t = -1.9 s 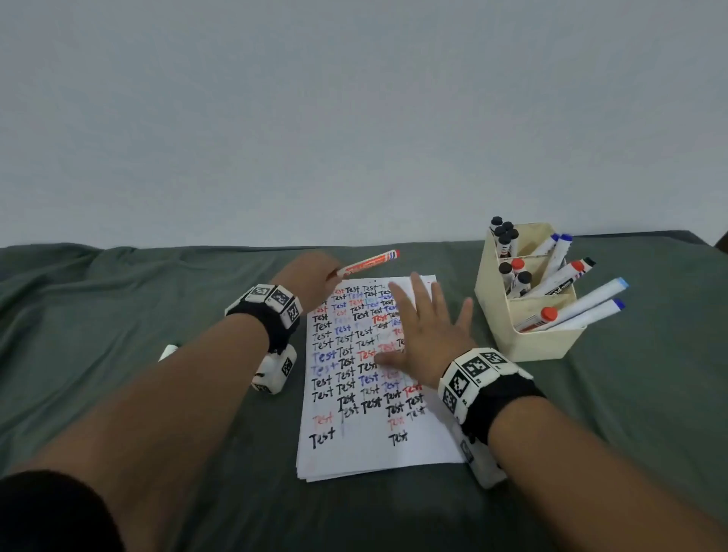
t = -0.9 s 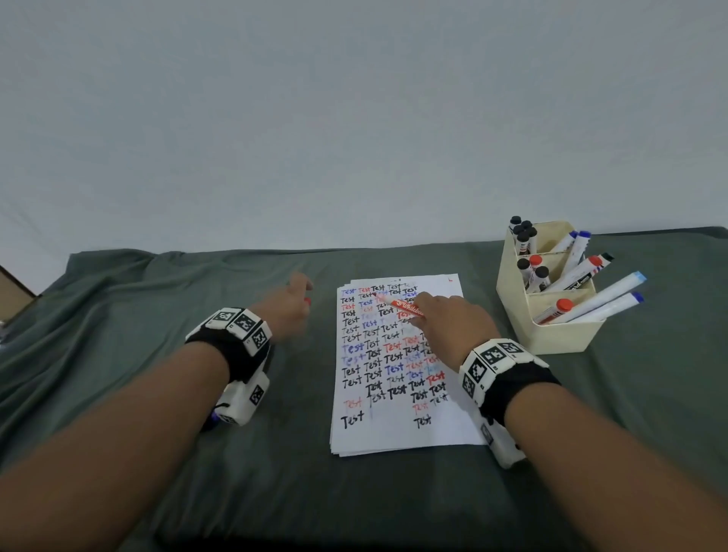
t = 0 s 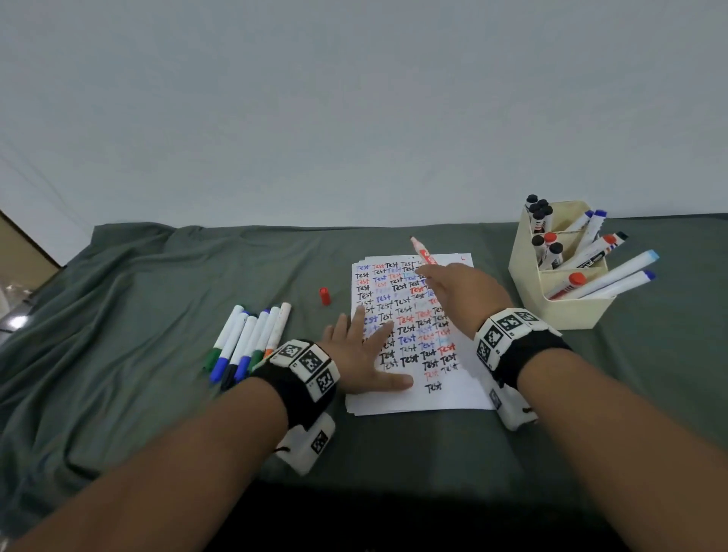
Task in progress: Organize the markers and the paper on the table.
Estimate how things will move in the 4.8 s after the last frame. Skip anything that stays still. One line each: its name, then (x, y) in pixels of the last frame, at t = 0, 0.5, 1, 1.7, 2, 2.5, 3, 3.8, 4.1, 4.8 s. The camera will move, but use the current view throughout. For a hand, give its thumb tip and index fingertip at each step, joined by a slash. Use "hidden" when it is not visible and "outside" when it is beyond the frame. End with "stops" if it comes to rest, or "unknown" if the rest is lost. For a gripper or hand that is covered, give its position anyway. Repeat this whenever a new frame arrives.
white marker with red end: (427, 256) (488, 287) (503, 329) (488, 346) (490, 345) (494, 346) (498, 347) (507, 343) (513, 337) (486, 333)
small red marker cap: (325, 296) (325, 296) (325, 296) (325, 296) (325, 296) (325, 296) (325, 296) (325, 296) (325, 296) (360, 294)
left hand: (410, 383)/(388, 323) (413, 392)/(388, 323) (414, 392)/(388, 324) (415, 392)/(388, 324) (417, 393)/(390, 323) (415, 393)/(389, 324) (417, 394)/(390, 325) (413, 394)/(389, 325) (406, 370)/(386, 324) (358, 289)/(354, 293)
right hand: (430, 277)/(416, 264) (473, 285)/(462, 276) (479, 328)/(480, 329) (456, 364)/(471, 358) (457, 359)/(472, 354) (459, 359)/(474, 356) (464, 361)/(478, 357) (472, 355)/(488, 352) (471, 342)/(488, 338) (480, 331)/(477, 322)

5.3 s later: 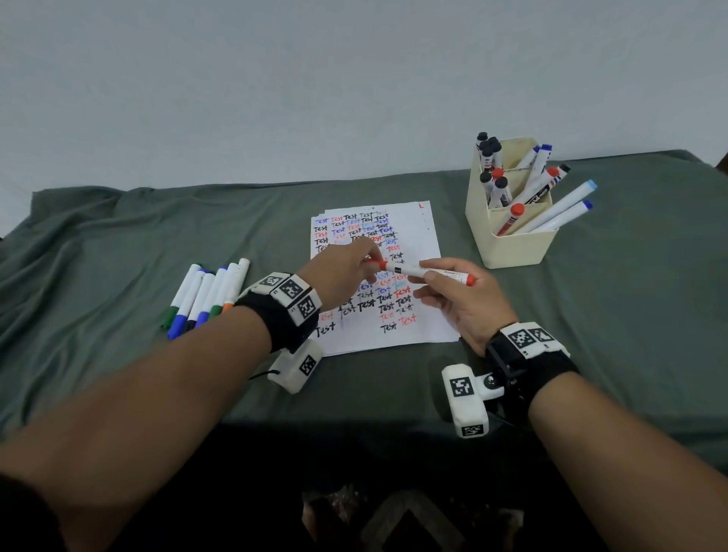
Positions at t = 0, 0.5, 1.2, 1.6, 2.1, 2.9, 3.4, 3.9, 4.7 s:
white marker with red end: (432, 274) (431, 275) (444, 201) (541, 85) (446, 114) stops
small red marker cap: (381, 265) (379, 267) (389, 221) (517, 127) hidden hidden hidden hidden hidden
cream pen holder with markers: (508, 209) (508, 209) (508, 209) (508, 209) (508, 209) (505, 207) (473, 175) (461, 165) (453, 161)
left hand: (376, 261)/(379, 264) (376, 260)/(378, 265) (374, 305)/(345, 256) stops
right hand: (425, 272)/(421, 266) (421, 272)/(417, 266) (447, 199)/(469, 163) (559, 72)/(570, 11) (561, 150)/(564, 93) (482, 233)/(534, 213) (460, 193)/(509, 174) (440, 187)/(486, 180) (430, 192)/(490, 179)

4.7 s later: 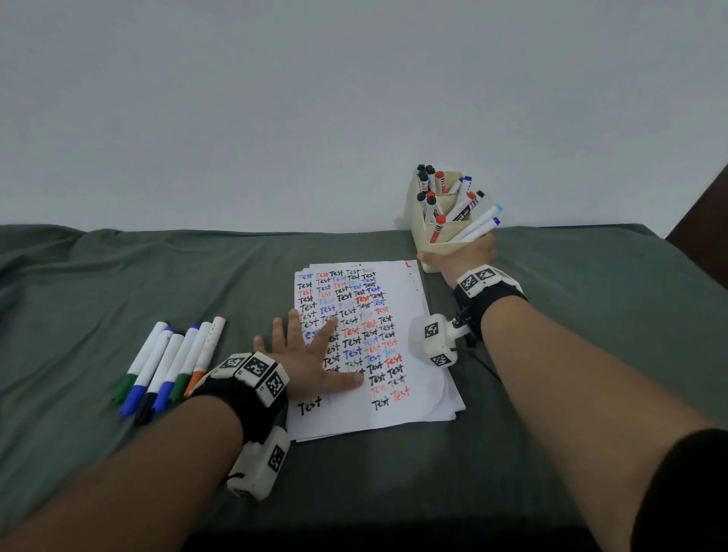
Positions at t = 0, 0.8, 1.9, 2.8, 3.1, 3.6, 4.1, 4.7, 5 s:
stack of paper with handwritten words: (365, 343) (367, 339) (356, 324) (354, 225) (354, 219) (358, 225) (358, 233) (363, 294) (370, 284)
left hand: (363, 378)/(330, 316) (337, 353)/(293, 323) (303, 345)/(302, 314) (299, 285)/(283, 255) (283, 268)/(284, 253) (301, 268)/(289, 244) (290, 267)/(285, 222) (307, 289)/(318, 284) (315, 278)/(317, 279)
right hand: (421, 253)/(477, 243) (429, 360)/(442, 364) (418, 342)/(417, 316) (412, 276)/(418, 269) (415, 267)/(417, 261) (415, 272)/(423, 266) (415, 262)/(414, 257) (414, 286)/(417, 295) (420, 279)/(423, 285)

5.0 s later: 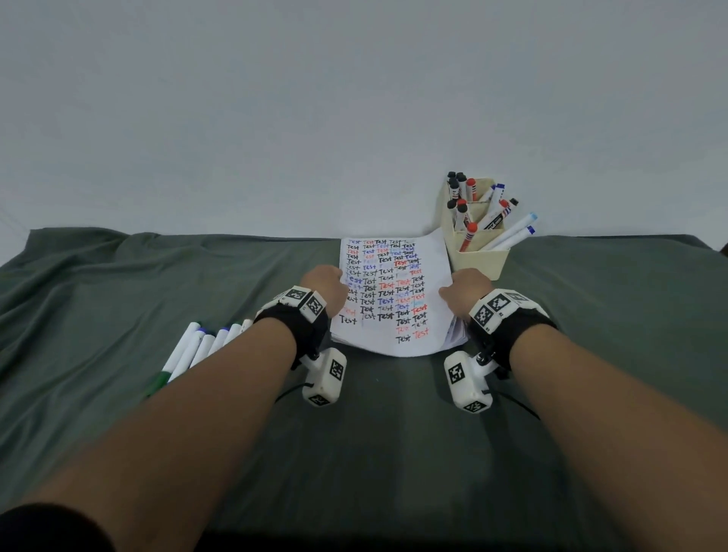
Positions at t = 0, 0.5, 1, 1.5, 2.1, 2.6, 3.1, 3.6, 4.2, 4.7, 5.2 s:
bunch of white markers with coloured caps: (202, 353) (202, 353) (216, 346) (228, 340) (223, 326) (254, 293) (422, 288) (473, 318) (470, 317) (474, 310) (493, 308)
left hand: (341, 285)/(343, 286) (342, 287)/(338, 289) (268, 334)/(239, 318) (248, 360)/(217, 335) (228, 349)/(220, 321) (262, 317)/(253, 281) (438, 302)/(421, 269) (499, 318)/(459, 273) (358, 353)/(362, 291) (341, 349)/(336, 292) (365, 365)/(346, 310)
right hand: (447, 288)/(451, 295) (443, 292)/(451, 297) (395, 345)/(406, 297) (391, 370)/(403, 318) (415, 359)/(434, 312) (446, 366)/(468, 306) (503, 372)/(529, 328) (498, 371)/(520, 321) (460, 325)/(492, 290) (385, 330)/(390, 306) (449, 330)/(454, 309)

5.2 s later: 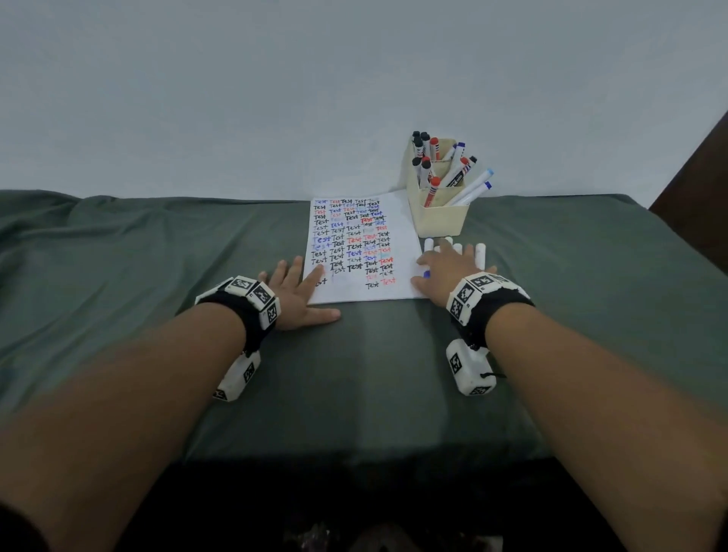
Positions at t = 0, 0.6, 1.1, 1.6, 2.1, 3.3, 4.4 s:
right hand: (415, 280)/(420, 262) (426, 278)/(447, 245) (441, 259)/(443, 253) (422, 258)/(440, 244) (433, 264)/(458, 255) (433, 255)/(460, 231) (429, 264)/(439, 245)

